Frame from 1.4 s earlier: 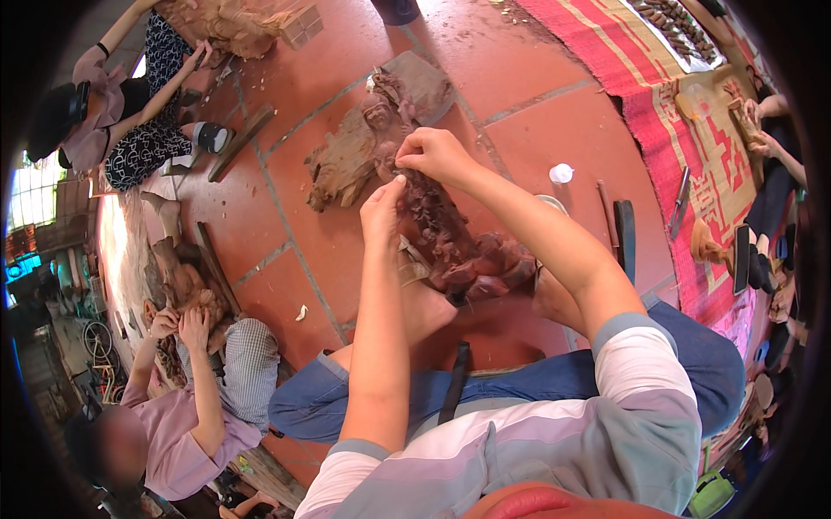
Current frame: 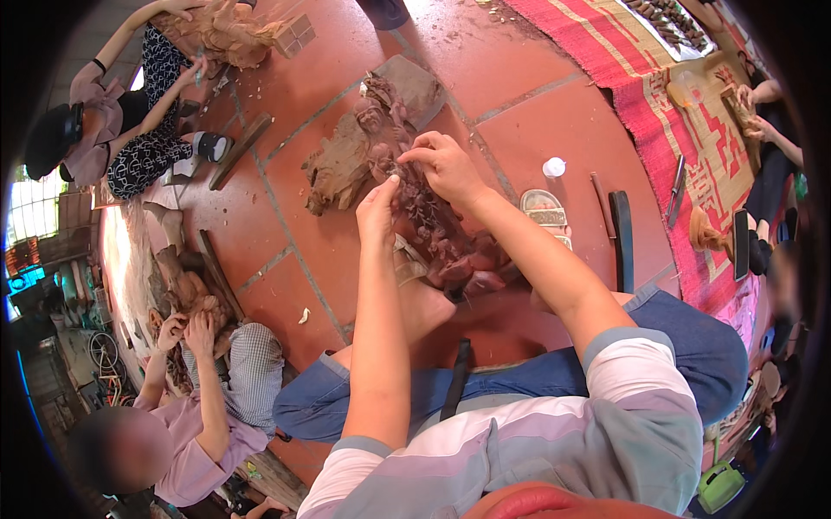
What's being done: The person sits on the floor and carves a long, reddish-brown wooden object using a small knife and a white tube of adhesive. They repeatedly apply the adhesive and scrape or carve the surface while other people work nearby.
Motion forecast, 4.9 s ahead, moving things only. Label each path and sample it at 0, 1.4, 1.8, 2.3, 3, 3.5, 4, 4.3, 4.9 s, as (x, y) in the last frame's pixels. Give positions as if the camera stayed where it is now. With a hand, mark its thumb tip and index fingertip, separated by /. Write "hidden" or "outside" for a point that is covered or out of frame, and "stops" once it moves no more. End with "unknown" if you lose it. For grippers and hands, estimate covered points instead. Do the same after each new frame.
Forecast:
small white glue bottle: (554, 167) (554, 165) (511, 126) (437, 154) (435, 158) (480, 123) (551, 126) stops
right hand: (424, 161)/(408, 158) (544, 172)/(566, 153) (491, 133)/(505, 118) (429, 166)/(439, 147) (425, 170)/(437, 150) (476, 132)/(489, 111) (554, 132)/(560, 116) (511, 135)/(514, 114) (473, 142)/(474, 138)

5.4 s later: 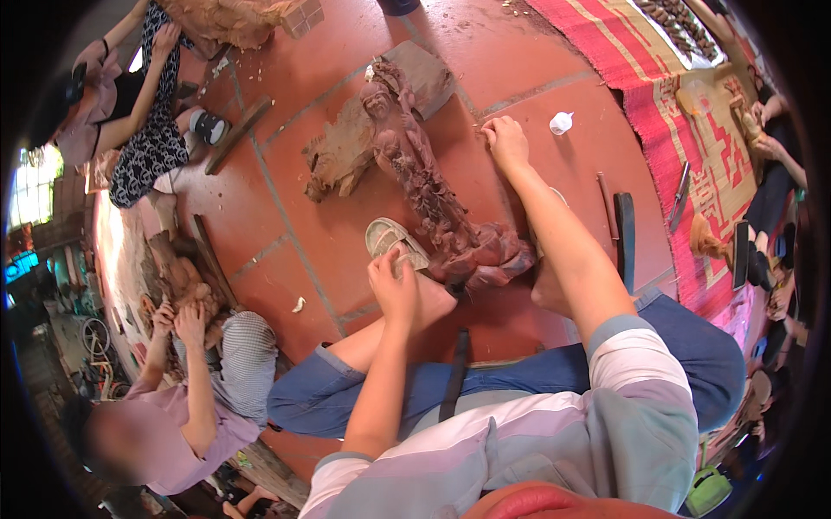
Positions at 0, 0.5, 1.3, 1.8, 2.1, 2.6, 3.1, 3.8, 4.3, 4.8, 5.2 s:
left hand: (407, 262)/(396, 248) (417, 257)/(400, 241) (414, 258)/(397, 241) (414, 258)/(397, 240) (414, 258)/(398, 240) (414, 259)/(398, 240) (415, 258)/(399, 241) (415, 257)/(399, 240) (419, 255)/(402, 238) (416, 256)/(400, 239) (444, 245)/(418, 225)
right hand: (486, 131)/(492, 130) (498, 134)/(505, 135) (498, 130)/(500, 130) (485, 135)/(486, 131) (480, 133)/(484, 131) (495, 132)/(492, 132) (487, 137)/(492, 136) (455, 136)/(458, 136) (423, 168)/(427, 165) (420, 165)/(424, 162) (506, 124)/(506, 119)

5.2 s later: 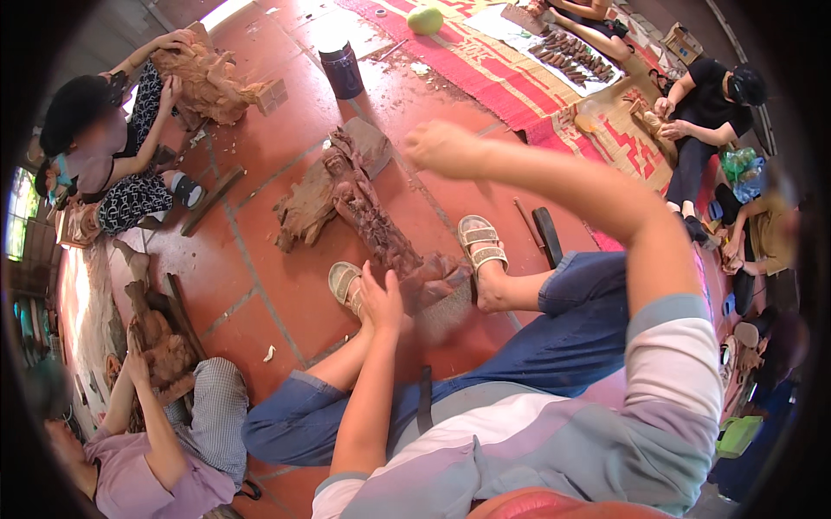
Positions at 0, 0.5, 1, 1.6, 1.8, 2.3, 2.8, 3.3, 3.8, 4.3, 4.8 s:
left hand: (392, 275)/(368, 263) (379, 251)/(377, 257) (364, 266)/(364, 267) (362, 297)/(365, 288) (366, 299)/(366, 291) (362, 299)/(364, 296) (320, 268)/(327, 269) (341, 232)/(354, 236) (349, 231)/(360, 232) stops
right hand: (424, 161)/(423, 158) (655, 110)/(658, 102) (594, 62)/(597, 57) (485, 115)/(490, 116) (489, 116)/(488, 115) (484, 113)/(486, 113) (450, 104)/(449, 103) (383, 186)/(383, 184) (369, 218)/(368, 214) (367, 219)/(368, 215) (378, 203)/(366, 203)

